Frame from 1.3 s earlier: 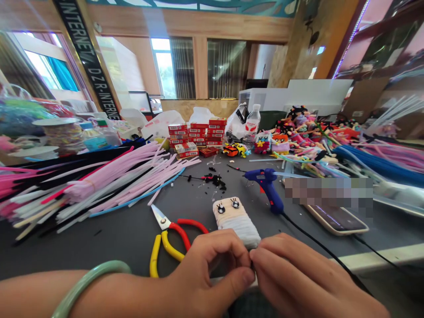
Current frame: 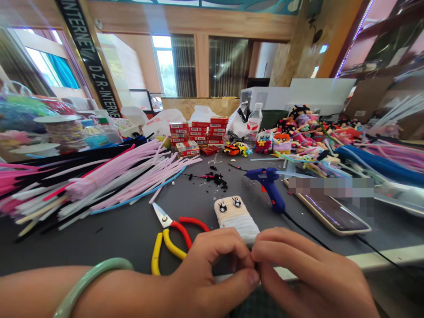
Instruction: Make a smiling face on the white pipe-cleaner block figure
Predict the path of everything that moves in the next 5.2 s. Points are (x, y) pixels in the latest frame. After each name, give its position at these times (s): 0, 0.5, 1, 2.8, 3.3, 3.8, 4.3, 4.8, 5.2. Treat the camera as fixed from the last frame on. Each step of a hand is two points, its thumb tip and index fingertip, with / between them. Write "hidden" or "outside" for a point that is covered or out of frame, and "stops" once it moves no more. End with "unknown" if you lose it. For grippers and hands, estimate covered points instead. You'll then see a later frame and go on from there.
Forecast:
small black pipe-cleaner piece: hidden hidden hidden hidden hidden hidden (254, 260) (249, 248) (247, 245)
left hand: (256, 274)/(246, 283) (257, 274)/(245, 281) (258, 274)/(246, 281) (270, 277)/(245, 282) (270, 284)/(241, 283) (267, 284)/(244, 283) (267, 271)/(244, 275) (252, 248)/(242, 259) (251, 249)/(243, 258)
right hand: (269, 258)/(253, 269) (267, 255)/(250, 265) (276, 268)/(257, 275) (269, 266)/(249, 277) (270, 271)/(252, 281) (270, 267)/(257, 282) (251, 269)/(250, 264) (253, 258)/(251, 245) (258, 247)/(249, 260)

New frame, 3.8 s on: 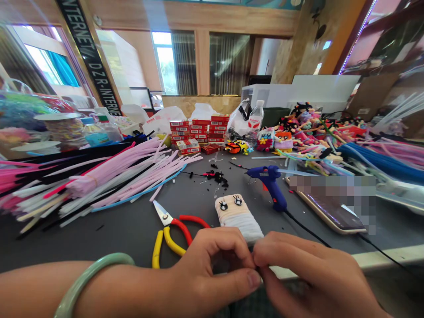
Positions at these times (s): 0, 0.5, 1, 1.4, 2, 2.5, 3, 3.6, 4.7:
small black pipe-cleaner piece: hidden (256, 258) (250, 246) (248, 243) (249, 244) (250, 250) (255, 255) (252, 242) (246, 240)
left hand: (268, 283)/(245, 281) (269, 270)/(245, 274) (254, 247)/(243, 257) (252, 247)/(244, 256) (252, 247)/(240, 262) (254, 252)/(241, 263) (258, 253)/(239, 257) (258, 244)/(245, 247) (253, 248)/(241, 250)
right hand: (272, 265)/(258, 280) (252, 268)/(251, 262) (254, 256)/(252, 244) (260, 246)/(250, 258) (276, 263)/(246, 260) (264, 258)/(251, 272) (255, 256)/(253, 260) (252, 247)/(253, 248) (250, 232)/(259, 232)

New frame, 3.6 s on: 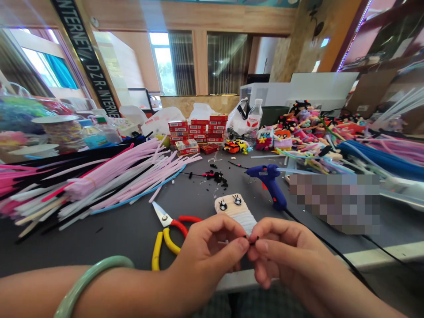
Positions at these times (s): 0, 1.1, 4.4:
blue hot glue gun: (269, 178) (269, 178) (281, 198)
right hand: (252, 247)/(252, 249) (249, 232)/(259, 232) (274, 210)/(285, 226)

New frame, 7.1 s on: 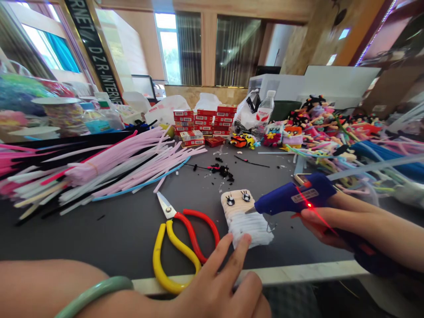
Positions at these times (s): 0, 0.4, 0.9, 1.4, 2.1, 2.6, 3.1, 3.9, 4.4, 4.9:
small black pipe-cleaner piece: hidden hidden hidden hidden hidden hidden (255, 232) (241, 202) (247, 209) (246, 200)
blue hot glue gun: (309, 198) (309, 197) (310, 197) (309, 196) (310, 195) (336, 172) (295, 176) (294, 180) (295, 173) (295, 173)
left hand: (254, 291)/(248, 306) (254, 290)/(248, 304) (253, 288)/(248, 302) (254, 290)/(248, 305) (252, 285)/(247, 301) (250, 284)/(247, 300) (253, 235)/(248, 241) (238, 198)/(235, 204) (244, 206)/(241, 213) (246, 204)/(242, 210)

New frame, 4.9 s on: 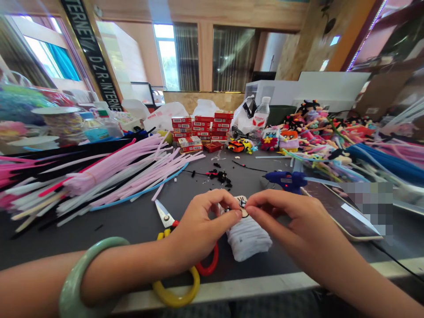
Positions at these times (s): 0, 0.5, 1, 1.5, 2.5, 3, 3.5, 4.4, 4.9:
small black pipe-cleaner piece: (243, 208) (238, 202) (240, 211) (243, 218) (245, 223) stops
left hand: (242, 212)/(239, 218) (238, 202)/(236, 208) (244, 229)/(233, 183) (251, 261)/(241, 199) (242, 255)/(245, 202) (241, 255)/(245, 204) (241, 255)/(244, 205) (241, 257)/(248, 216) (239, 257)/(245, 223)
right hand: (248, 208)/(242, 218) (238, 201)/(240, 212) (247, 202)/(247, 212) (247, 208)/(245, 217) (246, 216)/(250, 228) (247, 218)/(257, 233) (247, 216)/(257, 229) (256, 216)/(255, 221) (254, 215)/(256, 220)

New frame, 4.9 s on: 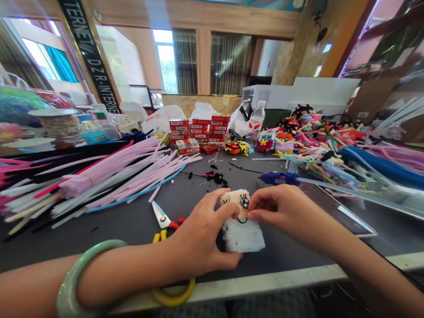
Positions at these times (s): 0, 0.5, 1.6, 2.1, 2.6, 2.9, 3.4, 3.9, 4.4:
left hand: (235, 257)/(240, 223) (236, 255)/(240, 221) (234, 255)/(239, 223) (234, 254)/(238, 223) (233, 254)/(239, 222) (233, 253)/(240, 221) (233, 255)/(240, 223) (236, 253)/(236, 215) (236, 253)/(235, 215)

